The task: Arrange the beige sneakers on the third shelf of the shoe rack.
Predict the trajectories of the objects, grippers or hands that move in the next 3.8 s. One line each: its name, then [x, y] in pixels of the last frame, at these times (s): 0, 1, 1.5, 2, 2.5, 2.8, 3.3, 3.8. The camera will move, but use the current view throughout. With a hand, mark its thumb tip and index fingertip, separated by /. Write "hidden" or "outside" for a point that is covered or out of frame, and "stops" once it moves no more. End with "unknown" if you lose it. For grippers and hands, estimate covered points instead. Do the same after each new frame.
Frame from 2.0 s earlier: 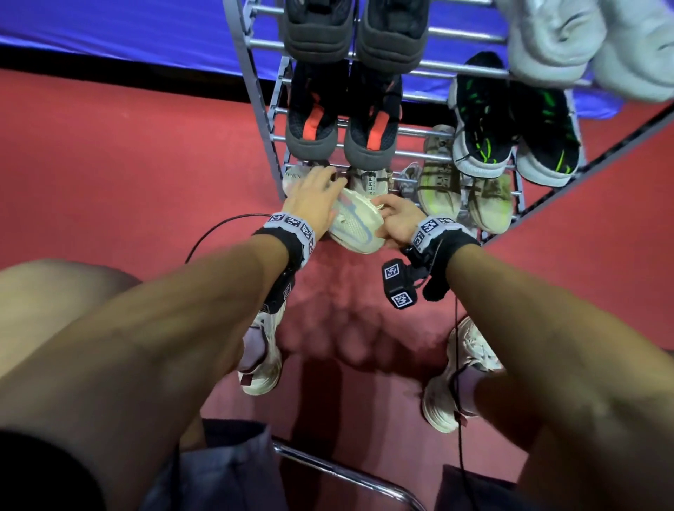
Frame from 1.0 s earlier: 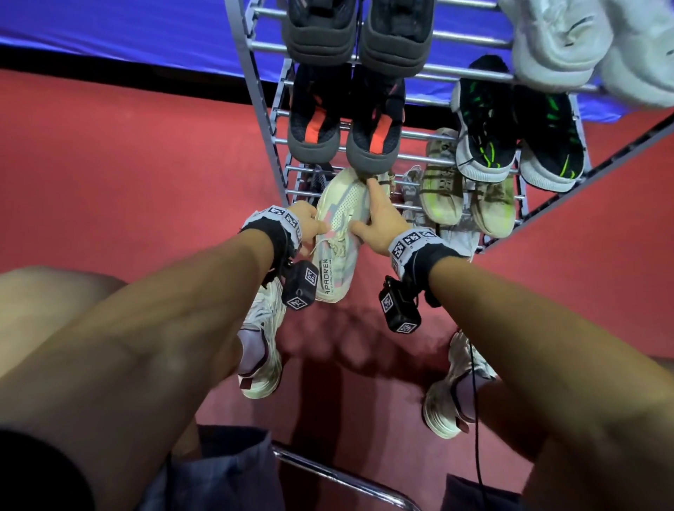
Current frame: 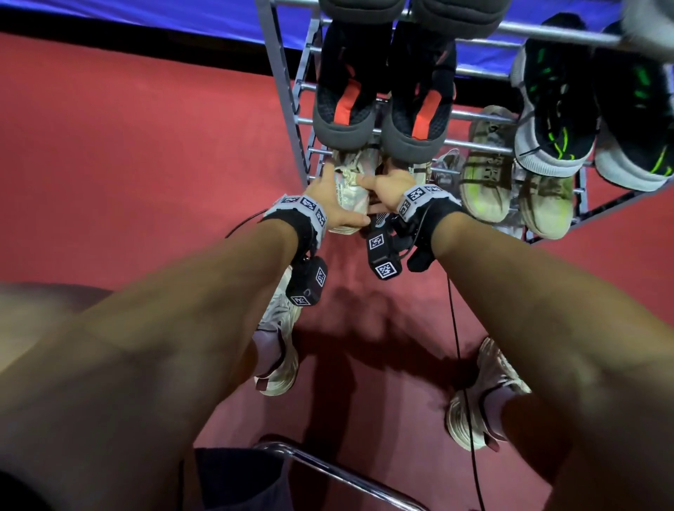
cream sneaker with lettered heel: [353, 188] [353, 172] [346, 170] [348, 170] [343, 174] stops
cream sneaker with lettered heel: [417, 172] [400, 177] [386, 178] [385, 180] [398, 181] stops
left hand: [367, 220]/[334, 183] [369, 195]/[344, 187] [356, 190]/[335, 166] [359, 199]/[336, 172] [393, 202]/[391, 173] [435, 211]/[438, 186] [468, 224]/[478, 196] [477, 210]/[473, 204]
right hand: [355, 179]/[364, 186] [387, 195]/[417, 166] [372, 192]/[398, 172] [379, 199]/[401, 167] [434, 223]/[438, 194] [479, 230]/[479, 207] [495, 213]/[491, 203] [489, 204]/[497, 207]

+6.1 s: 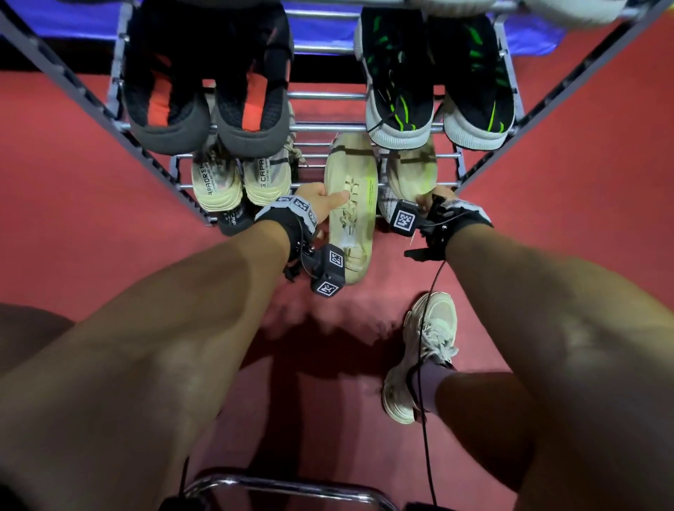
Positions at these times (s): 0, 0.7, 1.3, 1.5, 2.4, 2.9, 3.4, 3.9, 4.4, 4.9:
beige sneaker with lime stripe: [352, 205] [362, 196] [414, 193] [427, 189] [441, 166] [439, 166] [444, 157] [450, 166] stops
beige sneaker with lime stripe: [413, 172] [391, 170] [362, 142] [362, 142] [379, 167] [377, 169] [373, 167] [365, 185] [377, 232] [377, 223]
left hand: [354, 191]/[340, 205] [364, 174]/[349, 191] [408, 155]/[396, 163] [412, 154]/[401, 161] [405, 205]/[371, 166] [397, 201]/[359, 164] [393, 195]/[364, 184] [377, 194]/[345, 161] [350, 219]/[374, 194] [358, 220]/[345, 221]
right hand: [402, 209]/[412, 213] [387, 200]/[389, 202] [427, 217]/[417, 210] [431, 219]/[430, 204] [416, 198]/[455, 167] [418, 186]/[444, 160] [413, 173]/[419, 180] [384, 203]/[389, 183] [417, 227]/[401, 209] [405, 208]/[397, 173]

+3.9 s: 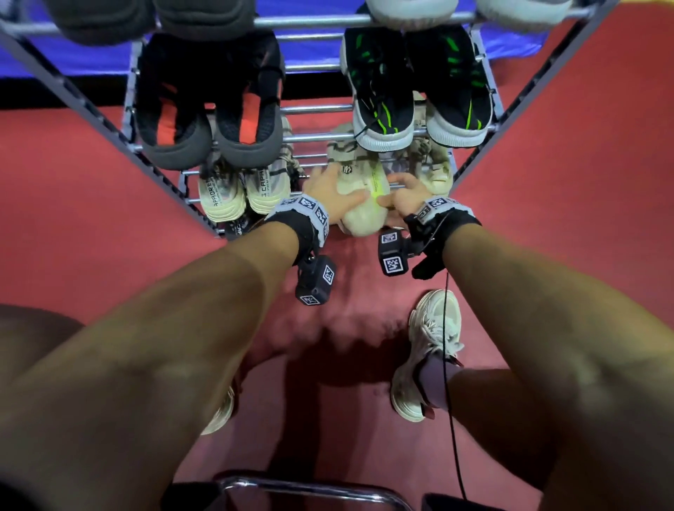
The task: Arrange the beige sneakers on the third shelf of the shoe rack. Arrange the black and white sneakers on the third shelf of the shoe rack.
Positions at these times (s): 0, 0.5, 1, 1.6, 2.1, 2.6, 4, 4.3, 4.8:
beige sneaker with lime stripe: [432, 166] [432, 166] [432, 166] [432, 166] [427, 151] [429, 164] [422, 174] stops
beige sneaker with lime stripe: [358, 188] [372, 231] [371, 222] [369, 186] [375, 177] [375, 176] [376, 165] stops
left hand: [368, 195]/[338, 167] [346, 220]/[367, 196] [354, 221]/[340, 222] [364, 184]/[358, 186] [364, 183]/[355, 178] [392, 204]/[374, 176] [283, 255]/[278, 238] [252, 262]/[245, 246] [267, 253]/[270, 229]
right hand: [377, 204]/[381, 185] [409, 224]/[393, 208] [396, 206]/[387, 174] [389, 200]/[388, 180] [411, 164]/[411, 157] [415, 167]/[431, 159] [321, 235]/[316, 220] [304, 248]/[297, 234] [291, 254]/[291, 232]

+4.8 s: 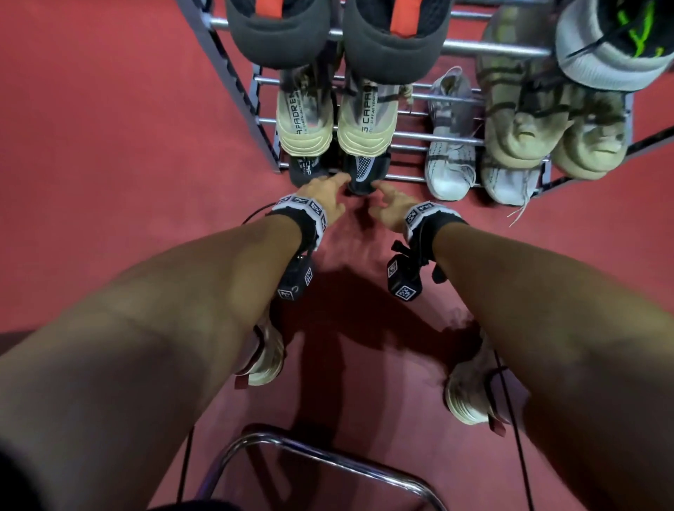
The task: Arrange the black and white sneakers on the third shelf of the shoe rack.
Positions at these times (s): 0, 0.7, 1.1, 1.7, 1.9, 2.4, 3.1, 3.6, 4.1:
black and white patterned sneaker: [363, 172] [363, 172] [363, 170] [367, 185] [380, 197] [400, 221] [302, 207] [277, 202] [287, 194]
black and white patterned sneaker: [309, 170] [309, 170] [309, 170] [309, 170] [309, 170] [309, 170] [312, 169] [314, 169] [333, 163]
left hand: [339, 205]/[347, 174] [341, 205]/[345, 194] [356, 184]/[347, 161] [351, 204]/[346, 197] [354, 191]/[349, 187] [372, 219]/[381, 184] [293, 214]/[278, 214] [272, 212]/[255, 215] [283, 200]/[267, 212]
right hand: [369, 212]/[370, 183] [367, 184]/[370, 186] [372, 186]/[370, 185] [375, 195]/[382, 189] [393, 214]/[398, 201] [421, 214]/[410, 200] [365, 178]/[368, 170] [306, 178]/[303, 185] [331, 171]/[327, 173]

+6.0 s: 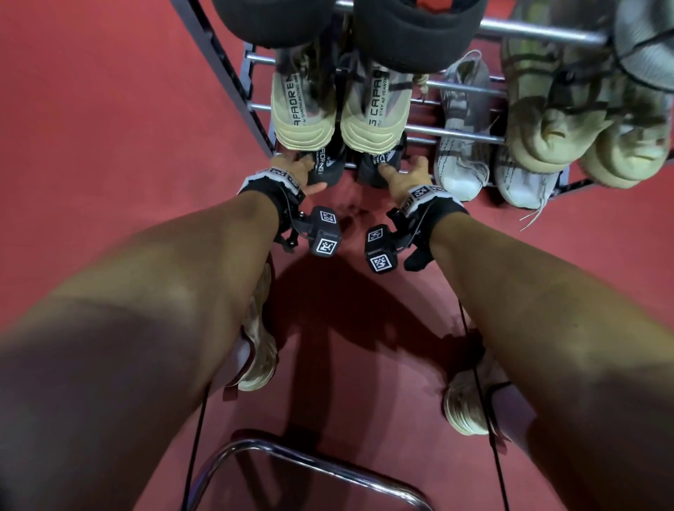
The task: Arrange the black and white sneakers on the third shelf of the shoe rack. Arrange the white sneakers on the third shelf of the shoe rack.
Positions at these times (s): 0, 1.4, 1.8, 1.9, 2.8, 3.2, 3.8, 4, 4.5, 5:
black and white patterned sneaker: [377, 169] [369, 168] [369, 166] [370, 167] [393, 151] stops
white knit sneaker: [464, 132] [464, 132] [464, 132] [464, 132] [464, 132] [466, 140] [476, 173] [489, 200] [483, 237] [457, 207]
right hand: [387, 163]/[411, 160] [374, 178]/[382, 149] [375, 180]/[382, 150] [377, 181]/[388, 147] [471, 203]/[475, 181] [465, 191]/[465, 190] [478, 236]/[497, 217] [521, 243]/[525, 225] [556, 235]/[538, 204] [477, 253]/[489, 219]

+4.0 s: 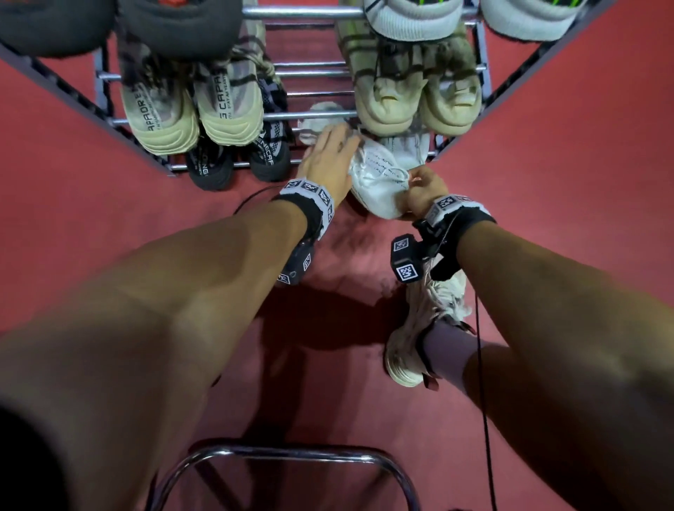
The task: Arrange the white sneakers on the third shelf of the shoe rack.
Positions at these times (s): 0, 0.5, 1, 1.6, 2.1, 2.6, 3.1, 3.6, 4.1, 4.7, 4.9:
white knit sneaker: [366, 169] [365, 201] [341, 180] [333, 137] [342, 136] [340, 114] [339, 113] [341, 104] [353, 121] stops
white knit sneaker: [409, 148] [409, 148] [409, 148] [409, 148] [409, 148] [403, 143] [400, 148] [401, 151] [413, 164] [388, 212] [378, 218]
left hand: [342, 173]/[352, 142] [344, 187]/[341, 188] [329, 184]/[324, 190] [328, 172]/[324, 155] [336, 186]/[324, 150] [351, 149]/[327, 143] [336, 156]/[340, 149] [341, 164]/[343, 150] [348, 168]/[345, 142] [359, 197]/[366, 154] [351, 203]/[356, 195]
right hand: [403, 200]/[400, 184] [420, 186]/[401, 162] [366, 217]/[375, 185] [361, 191]/[354, 172] [353, 180]/[356, 165] [391, 154]/[388, 156] [400, 157]/[406, 160] [402, 174]/[402, 166] [438, 204]/[437, 186] [441, 219]/[430, 193] [434, 213]/[417, 190]

